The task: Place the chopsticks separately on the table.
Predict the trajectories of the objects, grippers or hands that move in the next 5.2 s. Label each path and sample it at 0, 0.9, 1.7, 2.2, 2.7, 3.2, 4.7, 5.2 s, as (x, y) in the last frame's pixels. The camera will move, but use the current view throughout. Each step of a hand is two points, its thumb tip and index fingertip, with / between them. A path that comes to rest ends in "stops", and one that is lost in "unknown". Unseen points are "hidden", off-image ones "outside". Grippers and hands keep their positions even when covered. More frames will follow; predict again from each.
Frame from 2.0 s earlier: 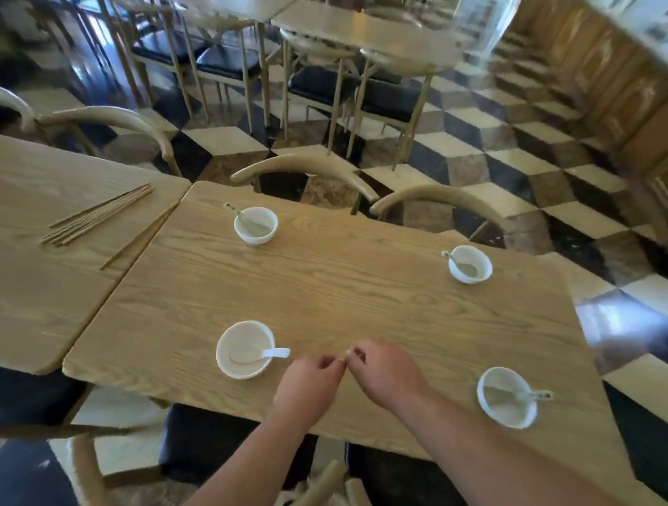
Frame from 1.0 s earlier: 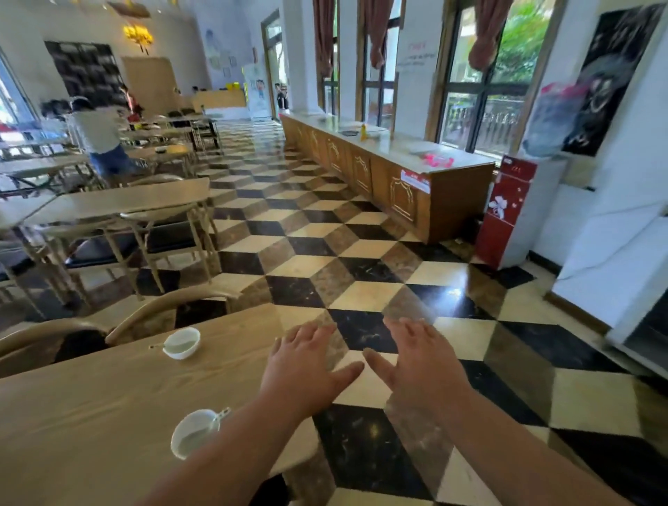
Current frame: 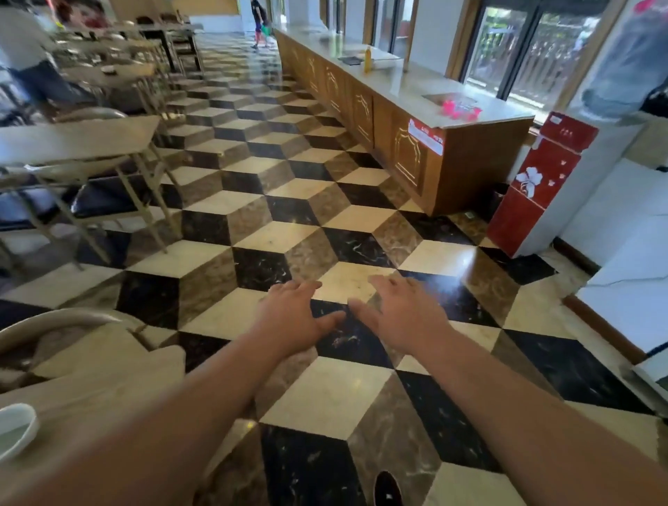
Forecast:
left hand: (348, 310)/(321, 278) (248, 212)/(229, 211) (92, 168)/(65, 175) outside outside outside outside outside
right hand: (349, 295)/(370, 277) (260, 202)/(267, 200) (109, 157)/(111, 160) outside outside outside outside outside

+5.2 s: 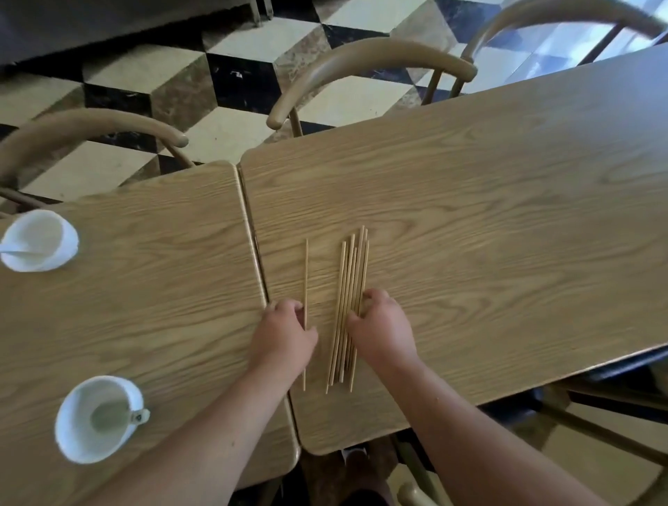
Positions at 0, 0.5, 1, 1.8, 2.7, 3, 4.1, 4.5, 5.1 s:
bunch of wooden chopsticks: (349, 308) (343, 307) (350, 308) (292, 318) (0, 472) outside (60, 436) (24, 470) outside
pair of wooden chopsticks: hidden hidden hidden hidden hidden hidden (196, 387) (165, 392) (165, 392)
left hand: (315, 323)/(299, 302) (336, 317)/(338, 326) (330, 311)/(325, 314) (252, 325)/(264, 336) outside/(5, 433) outside (31, 406)/(57, 404) outside/(13, 433) outside
right hand: (350, 310)/(368, 292) (337, 301)/(347, 312) (332, 290)/(332, 309) (274, 322)/(283, 332) outside outside (174, 392)/(165, 402) (120, 398)/(102, 401) outside

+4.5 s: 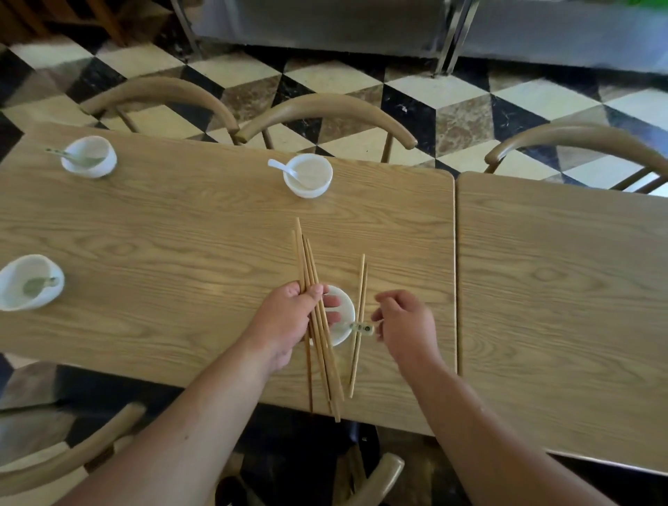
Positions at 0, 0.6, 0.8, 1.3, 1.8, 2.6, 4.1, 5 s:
bunch of wooden chopsticks: (316, 321) outside outside outside outside outside outside outside
pair of wooden chopsticks: hidden hidden hidden outside (105, 299) (94, 276) stops
left hand: (315, 287)/(327, 292) outside outside outside outside/(1, 272) outside outside outside
right hand: (388, 305)/(375, 301) outside outside outside (70, 295)/(67, 302) outside outside outside

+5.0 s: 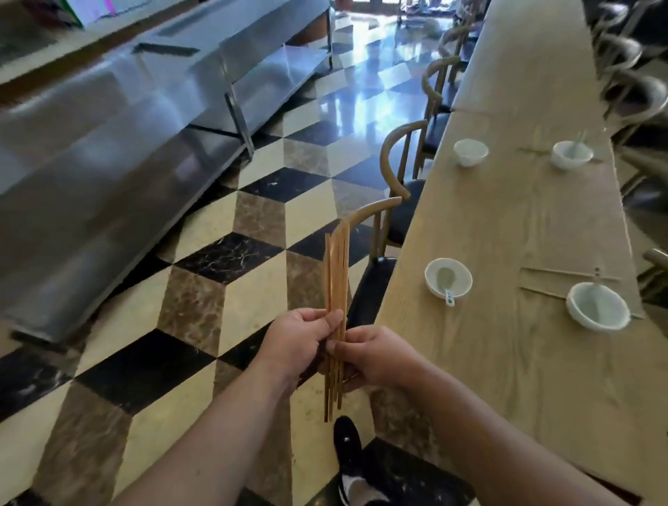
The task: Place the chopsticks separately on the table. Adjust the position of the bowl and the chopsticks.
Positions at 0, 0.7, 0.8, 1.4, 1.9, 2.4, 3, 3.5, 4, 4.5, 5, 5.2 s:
bunch of wooden chopsticks: (335, 321) (288, 195) (296, 184) (356, 201) (423, 248) (452, 236) (429, 123) (439, 133) (463, 172) (466, 161) stops
pair of wooden chopsticks: hidden hidden hidden hidden (437, 326) (454, 316) stops
left hand: (337, 312)/(342, 322) (293, 190)/(295, 198) (302, 179)/(304, 187) (363, 200)/(360, 210) (431, 252)/(425, 258) (461, 240)/(456, 247) (438, 129)/(433, 133) (442, 136)/(440, 139) (449, 168)/(449, 176) (454, 155)/(441, 156) (469, 142)/(476, 146) (464, 148)/(474, 152)
right hand: (328, 342)/(323, 354) (278, 206)/(274, 214) (285, 193)/(282, 201) (348, 206)/(348, 212) (425, 310)/(420, 310) (449, 329)/(439, 326) (420, 127)/(415, 128) (433, 135)/(428, 137) (454, 177)/(451, 173) (464, 164)/(462, 163) (493, 143)/(487, 160) (492, 154)/(482, 157)

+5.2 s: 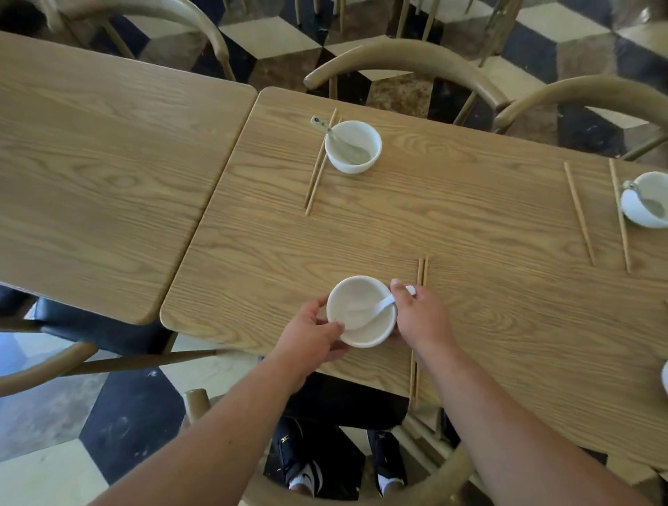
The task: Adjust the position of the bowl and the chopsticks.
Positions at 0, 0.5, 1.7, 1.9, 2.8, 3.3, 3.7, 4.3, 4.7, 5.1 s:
bunch of wooden chopsticks: (417, 332) (417, 332) (418, 337) (430, 339) (433, 339) (447, 330) (454, 335) (445, 337) (421, 328) (428, 328)
white bowl: (361, 311) (318, 296) stops
white soup spoon: (376, 309) (333, 303) stops
left hand: (341, 324)/(333, 299) (292, 298)/(293, 281) (413, 344)/(405, 349) (418, 344)/(402, 345) (423, 352)/(403, 346) (417, 337)/(415, 324) (417, 334)/(403, 340) (414, 333)/(403, 340) (398, 331)/(391, 340) (400, 332)/(392, 337)
right hand: (396, 278)/(388, 295) (348, 294)/(343, 298) (410, 334)/(420, 342) (419, 337)/(431, 344) (428, 339)/(433, 341) (480, 319)/(482, 322) (485, 338)/(491, 344) (467, 336)/(472, 341) (458, 318)/(461, 321) (470, 313)/(463, 307)

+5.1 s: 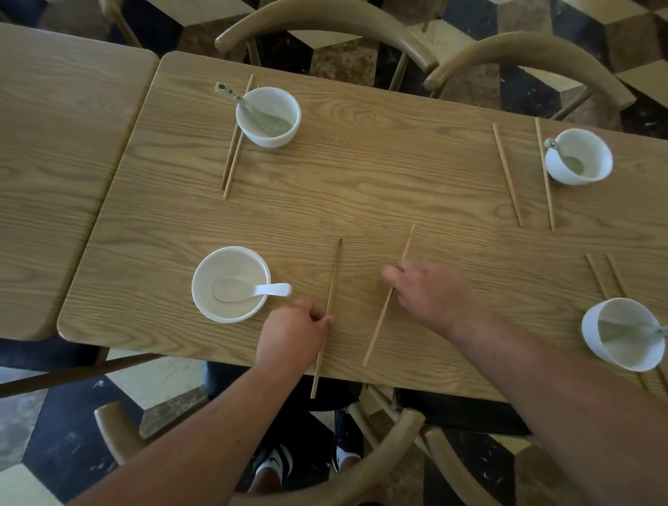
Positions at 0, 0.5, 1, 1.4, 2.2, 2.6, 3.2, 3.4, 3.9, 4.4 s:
bunch of wooden chopsticks: (355, 308) (337, 314) (330, 309) (331, 308) (319, 300) (281, 289) stops
left hand: (331, 314)/(323, 321) (329, 307)/(322, 312) (325, 311)/(325, 310) (326, 309)/(325, 310) (317, 345)/(311, 346) (273, 337)/(275, 342) (271, 339)/(275, 340) (271, 339)/(273, 340) (322, 376)/(317, 377) (506, 389)/(475, 341)
right hand: (401, 287)/(394, 281) (345, 305)/(342, 301) (332, 295)/(336, 295) (331, 302)/(335, 307) (316, 324)/(321, 331) (278, 315)/(285, 320) (275, 318)/(284, 324) (272, 318)/(283, 327) (352, 349)/(355, 361) (541, 400)/(546, 375)

